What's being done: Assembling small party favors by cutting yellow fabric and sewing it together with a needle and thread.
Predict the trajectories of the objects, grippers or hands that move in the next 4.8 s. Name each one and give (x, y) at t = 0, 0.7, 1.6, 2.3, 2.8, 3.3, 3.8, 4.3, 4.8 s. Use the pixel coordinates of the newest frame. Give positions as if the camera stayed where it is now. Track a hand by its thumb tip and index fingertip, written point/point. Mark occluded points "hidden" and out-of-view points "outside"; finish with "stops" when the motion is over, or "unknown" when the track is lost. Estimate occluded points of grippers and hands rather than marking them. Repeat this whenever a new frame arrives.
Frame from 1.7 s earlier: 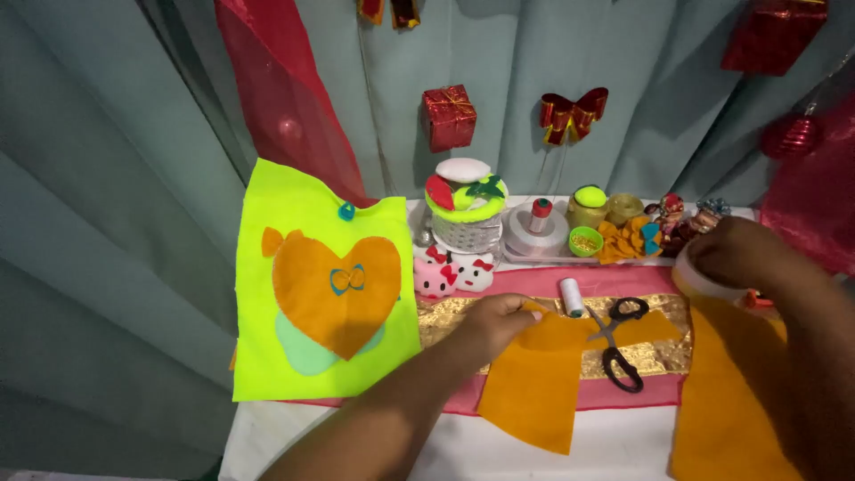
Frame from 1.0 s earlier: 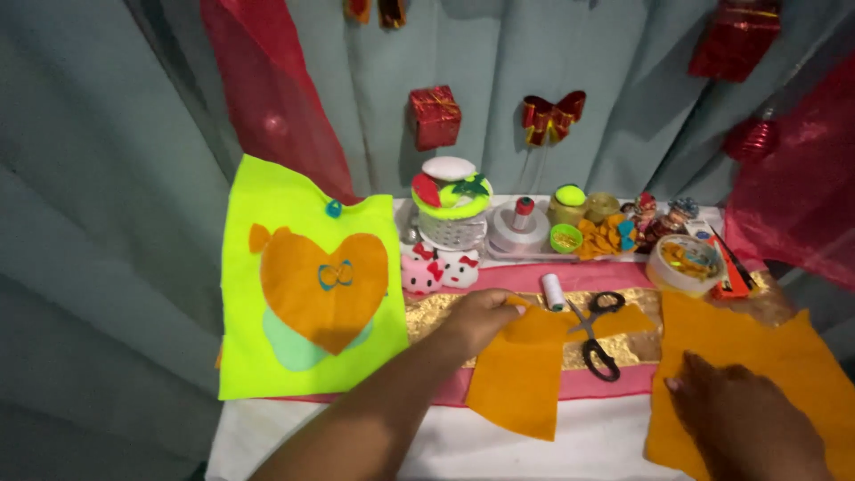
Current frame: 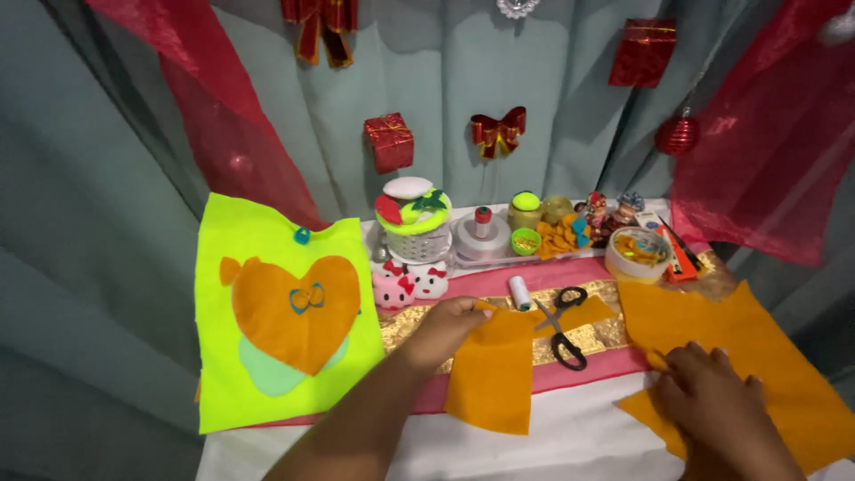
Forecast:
large yellow felt sheet: (728, 367) (716, 331) (684, 355) stops
right hand: (661, 380)/(665, 380) (685, 356)/(681, 348) (779, 352)/(783, 324) (647, 335)/(641, 328) (655, 390)/(655, 359) (661, 343)/(642, 333) (827, 357)/(817, 354) unknown

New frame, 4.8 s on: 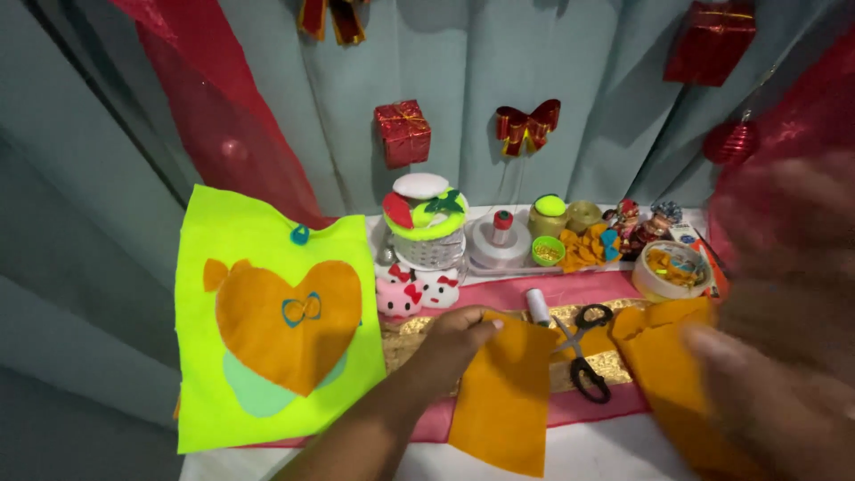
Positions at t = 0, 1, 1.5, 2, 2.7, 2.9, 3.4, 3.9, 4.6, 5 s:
small yellow felt rectangle: (505, 391) (515, 358) (511, 353) (503, 354) (500, 356) (500, 359) (503, 362) (504, 366) stops
black-handled scissors: (581, 347) (581, 347) (581, 347) (581, 347) (582, 336) (614, 333) (623, 297) (597, 307) stops
yellow felt scrap: (596, 341) (596, 341) (596, 341) (596, 341) (596, 341) (570, 332) (569, 307) (574, 319) stops
left hand: (499, 324)/(507, 329) (511, 330)/(510, 322) (488, 298)/(496, 300) (499, 314)/(495, 303) (495, 307)/(497, 302) (482, 295)/(489, 302) (472, 297)/(501, 300) (498, 317)/(503, 315) (503, 322)/(509, 320) (505, 326)/(511, 323)
right hand: (687, 325)/(770, 392) (534, 299)/(530, 300) (541, 302)/(542, 286) (573, 314)/(569, 289) (620, 361)/(579, 332) (632, 336)/(597, 328) (635, 296)/(598, 278) (607, 327)/(579, 298) (615, 315)/(582, 298) (609, 323)/(576, 300)

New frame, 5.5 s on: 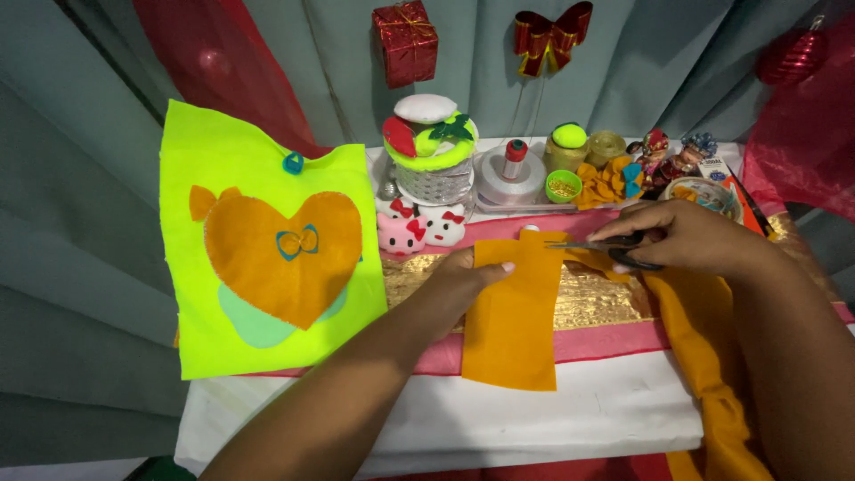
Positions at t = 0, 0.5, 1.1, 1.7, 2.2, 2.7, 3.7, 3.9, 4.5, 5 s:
small yellow felt rectangle: (513, 313) (512, 310) (514, 312) (514, 313) (515, 312) (514, 315) (520, 292) (525, 284) (529, 275) (532, 263)
black-handled scissors: (611, 247) (609, 245) (607, 246) (599, 247) (598, 245) (596, 249) (592, 291) stops
left hand: (514, 263)/(514, 263) (511, 261)/(517, 259) (513, 264)/(519, 260) (512, 264)/(520, 262) (513, 265)/(519, 259) (518, 259)/(519, 262) (506, 246)/(509, 235) (517, 254)/(514, 233) (504, 253)/(515, 231) (511, 258)/(511, 245)
right hand: (619, 272)/(590, 241) (626, 251)/(590, 239) (619, 268)/(589, 237) (619, 259)/(582, 237) (615, 255)/(580, 237) (609, 271)/(578, 240) (574, 259)/(561, 238) (550, 263)/(546, 260) (570, 246)/(550, 236) (580, 239)/(559, 243)

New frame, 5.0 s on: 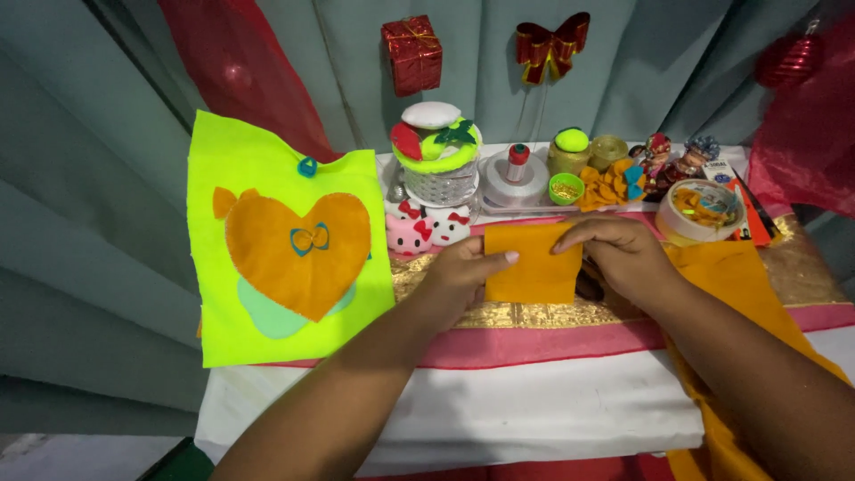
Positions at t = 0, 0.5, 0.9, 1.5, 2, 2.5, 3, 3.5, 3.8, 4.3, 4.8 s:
small yellow felt rectangle: (532, 263) (538, 252) (556, 273) (536, 263) (544, 279) (550, 264) (552, 265) (543, 252) (541, 253) (549, 261) (547, 260)
left hand: (511, 257)/(512, 246) (512, 249)/(512, 244) (497, 236)/(522, 246) (520, 248)/(514, 253) (511, 243)/(516, 249) (535, 280)/(528, 236) (534, 298)/(538, 235) (523, 294)/(522, 222) (524, 262)/(479, 200) (519, 265)/(485, 203) (534, 274)/(537, 249)
right hand: (579, 240)/(558, 243) (583, 232)/(571, 192) (567, 261)/(554, 214) (546, 257)/(536, 241) (542, 260)/(537, 254) (547, 241)/(543, 236) (550, 242)/(547, 235) (549, 280)/(534, 220) (547, 283)/(532, 228) (545, 261)/(541, 253) (540, 267)/(540, 248)

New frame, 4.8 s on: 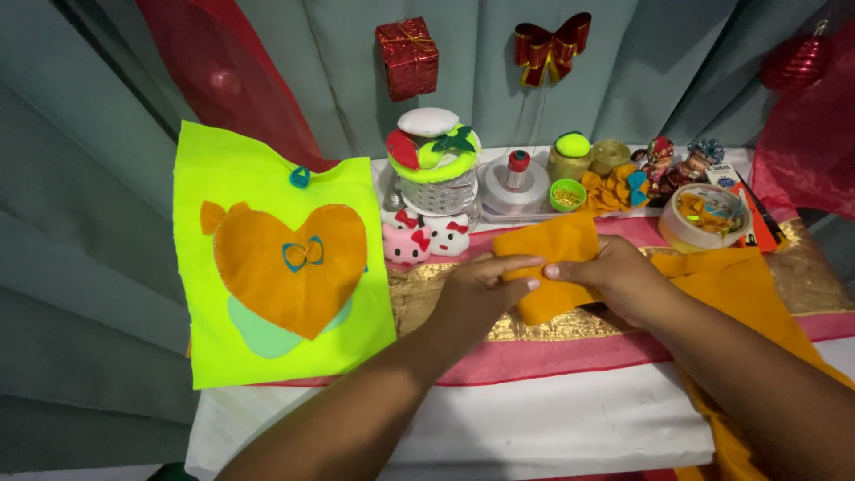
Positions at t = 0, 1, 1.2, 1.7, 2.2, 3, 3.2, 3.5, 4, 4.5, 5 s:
small yellow felt rectangle: (549, 267) (533, 279) (541, 279) (537, 279) (536, 283) (536, 270) (548, 263) (544, 267) (540, 272) stops
left hand: (536, 282)/(538, 257) (519, 300)/(523, 236) (520, 302)/(523, 235) (518, 299)/(530, 221) (516, 277)/(501, 221) (506, 268)/(509, 220) (496, 259)/(514, 241) (515, 266)/(521, 240) (518, 270)/(523, 248) (514, 277)/(523, 256) (517, 282)/(523, 244)
right hand: (542, 275)/(541, 255) (543, 281)/(533, 265) (541, 281)/(536, 260) (542, 281)/(535, 240) (553, 267)/(557, 203) (556, 269)/(564, 205) (565, 256)/(573, 194) (559, 258)/(566, 196) (555, 261)/(558, 203) (554, 269)/(558, 208) (561, 270)/(563, 209)

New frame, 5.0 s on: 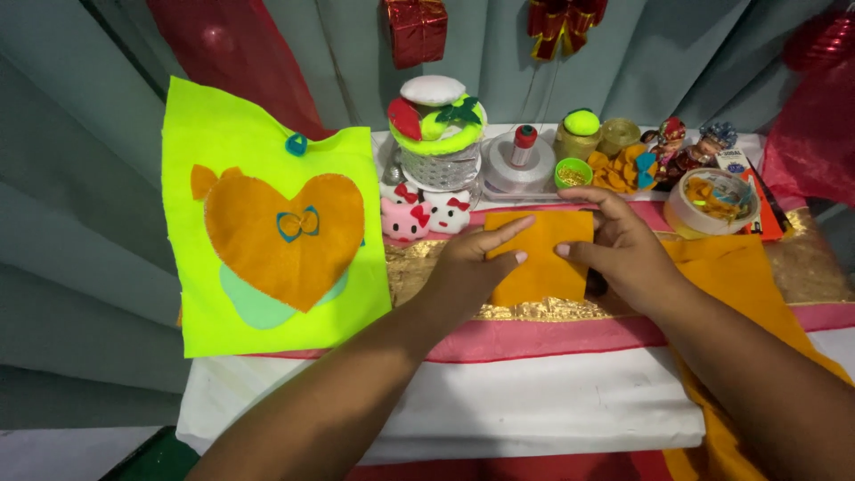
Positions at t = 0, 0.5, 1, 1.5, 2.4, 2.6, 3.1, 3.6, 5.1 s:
small yellow felt rectangle: (538, 257) (542, 255) (548, 253) (552, 249) (471, 192) (491, 218) (535, 277) (530, 285) (519, 305)
sewing needle with thread: hidden hidden hidden hidden hidden hidden hidden (619, 190) (518, 250)
left hand: (518, 262)/(526, 224) (523, 276)/(524, 219) (531, 285)/(527, 204) (519, 268)/(525, 224) (462, 199)/(462, 181) (477, 213)/(481, 196) (523, 277)/(530, 258) (518, 279)/(536, 267) (489, 213)/(507, 215)
right hand: (563, 252)/(568, 189) (550, 259)/(556, 184) (550, 263)/(560, 172) (552, 259)/(560, 173) (590, 226)/(585, 215) (607, 222)/(606, 216) (597, 221)/(620, 230) (627, 191)/(617, 184) (525, 262)/(515, 246)

